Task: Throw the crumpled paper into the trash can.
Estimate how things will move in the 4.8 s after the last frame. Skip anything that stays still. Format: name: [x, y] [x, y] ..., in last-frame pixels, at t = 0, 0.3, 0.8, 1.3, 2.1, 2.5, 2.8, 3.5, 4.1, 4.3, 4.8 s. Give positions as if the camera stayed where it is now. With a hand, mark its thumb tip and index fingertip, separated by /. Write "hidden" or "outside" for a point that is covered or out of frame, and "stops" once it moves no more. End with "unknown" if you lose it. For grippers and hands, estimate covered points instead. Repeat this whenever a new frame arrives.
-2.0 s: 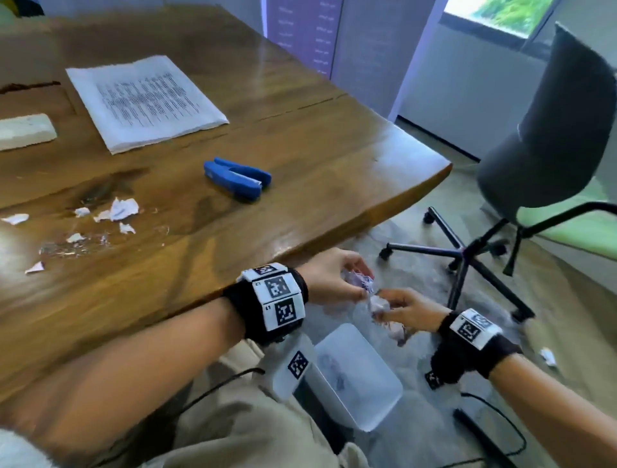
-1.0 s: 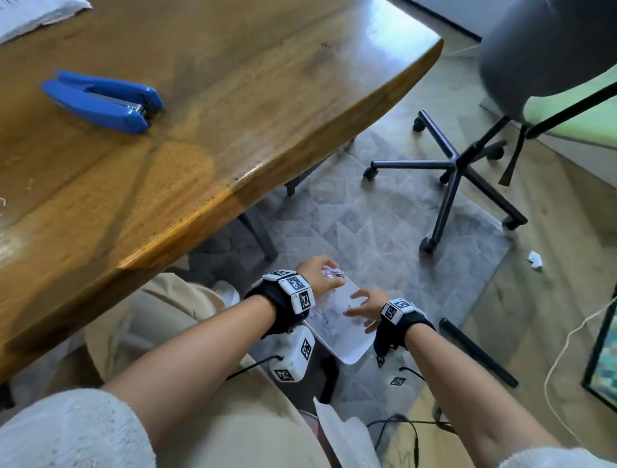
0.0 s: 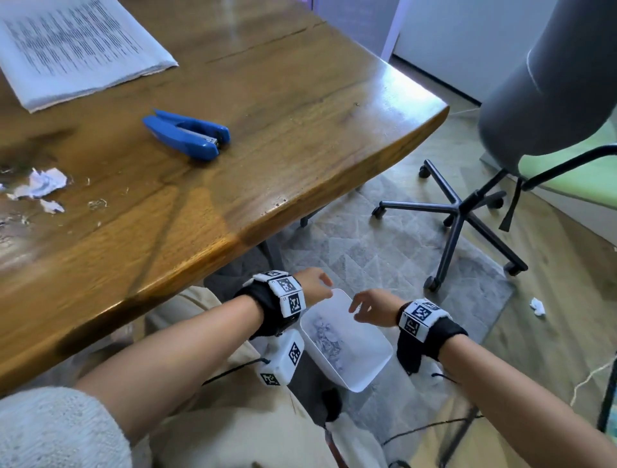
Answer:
crumpled white paper scrap: hidden outside outside outside outside outside outside outside outside outside [167, 192]
torn white paper scrap: [40, 183] [40, 183] [40, 183] outside outside outside outside outside [4, 172] [49, 163] [281, 190]
left hand: [333, 291]/[330, 284] [311, 290]/[314, 285] outside outside outside outside outside outside outside outside [206, 204]/[203, 205]
right hand: [355, 316]/[350, 312] [318, 272]/[314, 275] [119, 191]/[124, 170] [6, 196]/outside outside outside outside outside outside [41, 169]/[38, 173] [275, 207]/[268, 203]

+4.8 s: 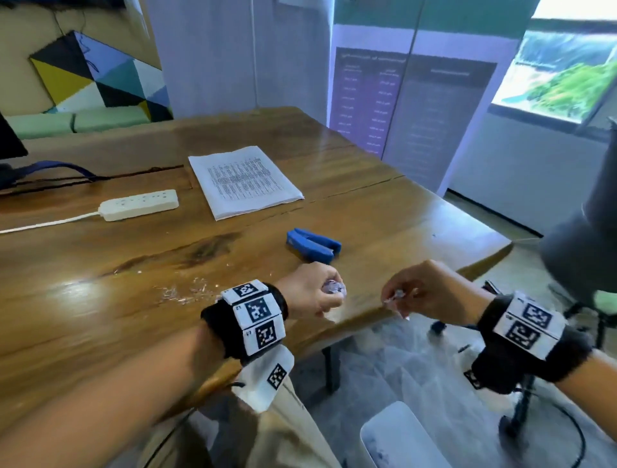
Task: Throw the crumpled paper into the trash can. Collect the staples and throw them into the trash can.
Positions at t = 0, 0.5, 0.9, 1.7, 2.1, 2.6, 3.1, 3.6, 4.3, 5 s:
crumpled white paper scrap: [334, 288] [440, 389] [434, 416] hidden hidden hidden hidden hidden hidden hidden
torn white paper scrap: [396, 296] [455, 435] [451, 461] hidden hidden hidden hidden hidden hidden hidden
left hand: [339, 298]/[341, 299] [439, 396]/[438, 399] [441, 428]/[435, 419] [418, 431]/[416, 432] [422, 398]/[415, 386] [317, 299]/[320, 293] [116, 267]/[92, 247] [187, 319]/[176, 276] [169, 254]/[157, 227] [162, 302]/[184, 268]
right hand: [389, 308]/[384, 304] [460, 447]/[449, 444] [450, 463]/[438, 457] [437, 455]/[440, 467] [434, 427]/[418, 418] [361, 299]/[353, 296] [249, 283]/[263, 243] [170, 339]/[188, 281] [196, 243]/[212, 221] [209, 269]/[189, 278]

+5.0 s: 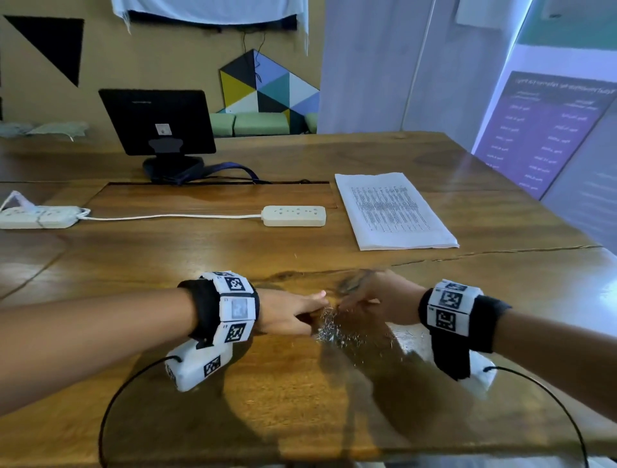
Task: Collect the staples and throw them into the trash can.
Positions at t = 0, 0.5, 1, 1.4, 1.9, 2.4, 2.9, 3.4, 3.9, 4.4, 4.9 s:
left hand: [311, 329]/[331, 296] [294, 264]/[293, 240] [317, 342]/[317, 303] [235, 314]/[222, 276] [324, 363]/[307, 304] [316, 361]/[289, 299] [300, 369]/[275, 300] [340, 411]/[308, 332] [321, 352]/[313, 348] [343, 350]/[348, 370] [298, 299]/[304, 309]
right hand: [356, 307]/[334, 309] [328, 267]/[329, 258] [334, 337]/[322, 308] [399, 355]/[406, 304] [312, 371]/[330, 305] [326, 354]/[345, 294] [408, 352]/[414, 301] [368, 408]/[379, 325] [371, 317]/[385, 340] [332, 311]/[374, 367] [344, 278]/[366, 320]

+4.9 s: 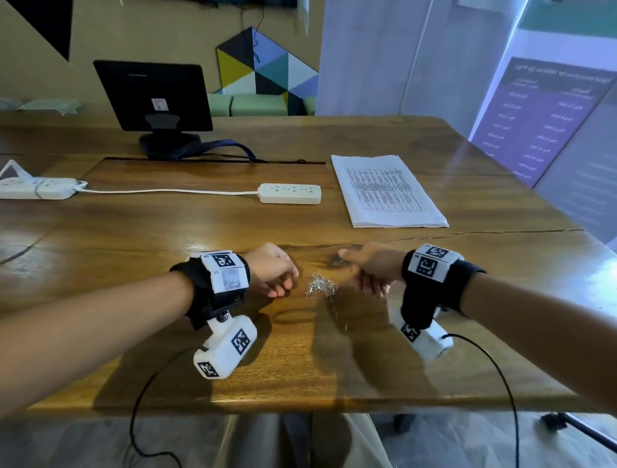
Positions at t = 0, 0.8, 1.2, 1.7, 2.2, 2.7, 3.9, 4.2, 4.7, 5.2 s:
pile of loose metal staples: [321, 286] [321, 286] [316, 295] [311, 297] [311, 297] [311, 297] [313, 300] [316, 297] [334, 286] [350, 280]
left hand: [291, 269]/[297, 278] [270, 273]/[278, 274] [218, 300]/[232, 302] [194, 294]/[168, 263] [311, 330]/[288, 280] [307, 328]/[305, 278] [284, 296]/[292, 287] [294, 301]/[299, 290] [322, 297]/[326, 288] [339, 303]/[334, 288]
right hand: [336, 250]/[355, 288] [354, 269]/[357, 275] [313, 277]/[309, 285] [333, 301]/[346, 262] [310, 315]/[318, 269] [321, 311]/[319, 276] [315, 300]/[309, 297] [319, 294]/[316, 290] [339, 282]/[335, 277] [350, 279]/[349, 273]

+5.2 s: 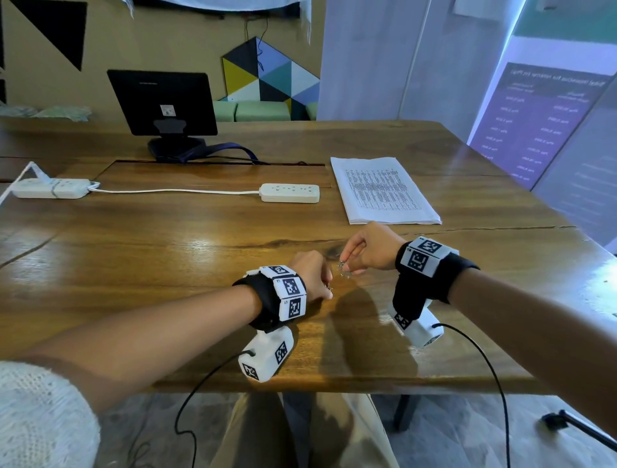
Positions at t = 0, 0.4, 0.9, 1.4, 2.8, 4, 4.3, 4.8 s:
pile of loose metal staples: [343, 270] [353, 273] [363, 279] [411, 293] outside hidden hidden hidden
small bunch of metal staples: [329, 289] [327, 288] [328, 285] [369, 281] outside hidden hidden hidden
left hand: [334, 292]/[330, 279] [330, 285]/[331, 285] [330, 283]/[330, 282] [369, 279]/[372, 277] outside outside outside outside
right hand: [344, 269]/[343, 264] [355, 274]/[353, 268] [363, 279]/[363, 275] [413, 298]/[413, 292] outside outside outside outside

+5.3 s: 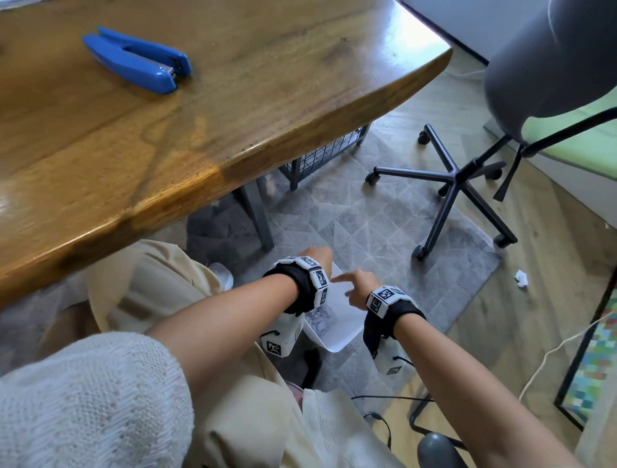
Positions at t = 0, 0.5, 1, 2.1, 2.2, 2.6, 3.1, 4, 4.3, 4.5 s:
left hand: [328, 271]/[324, 277] [315, 272]/[316, 260] [188, 200]/[202, 177] outside outside outside outside outside outside outside
right hand: [353, 297]/[335, 287] [330, 273]/[326, 272] [225, 158]/[218, 156] outside outside outside outside outside outside outside

